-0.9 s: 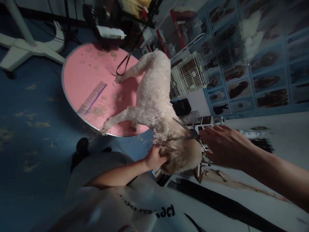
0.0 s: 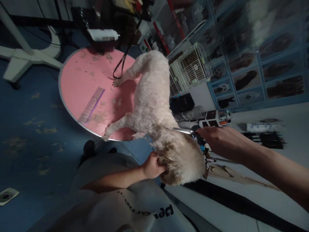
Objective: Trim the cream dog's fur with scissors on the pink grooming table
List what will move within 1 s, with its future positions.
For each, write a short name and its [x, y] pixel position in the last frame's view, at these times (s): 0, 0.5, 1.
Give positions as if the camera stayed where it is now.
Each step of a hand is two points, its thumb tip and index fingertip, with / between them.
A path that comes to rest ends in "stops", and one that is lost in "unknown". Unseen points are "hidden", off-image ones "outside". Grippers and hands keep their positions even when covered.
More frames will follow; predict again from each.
left hand: [170, 165]/[174, 160] [167, 168]/[170, 164] [163, 166]/[160, 167]
right hand: [207, 135]/[199, 136] [201, 143]/[193, 138] [201, 143]/[192, 138]

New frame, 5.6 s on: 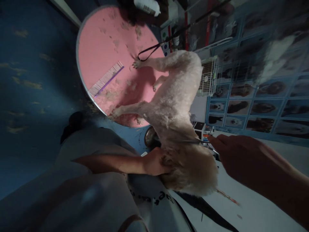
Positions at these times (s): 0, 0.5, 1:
right hand: [235, 153]/[217, 152] [233, 151]/[214, 147] unknown

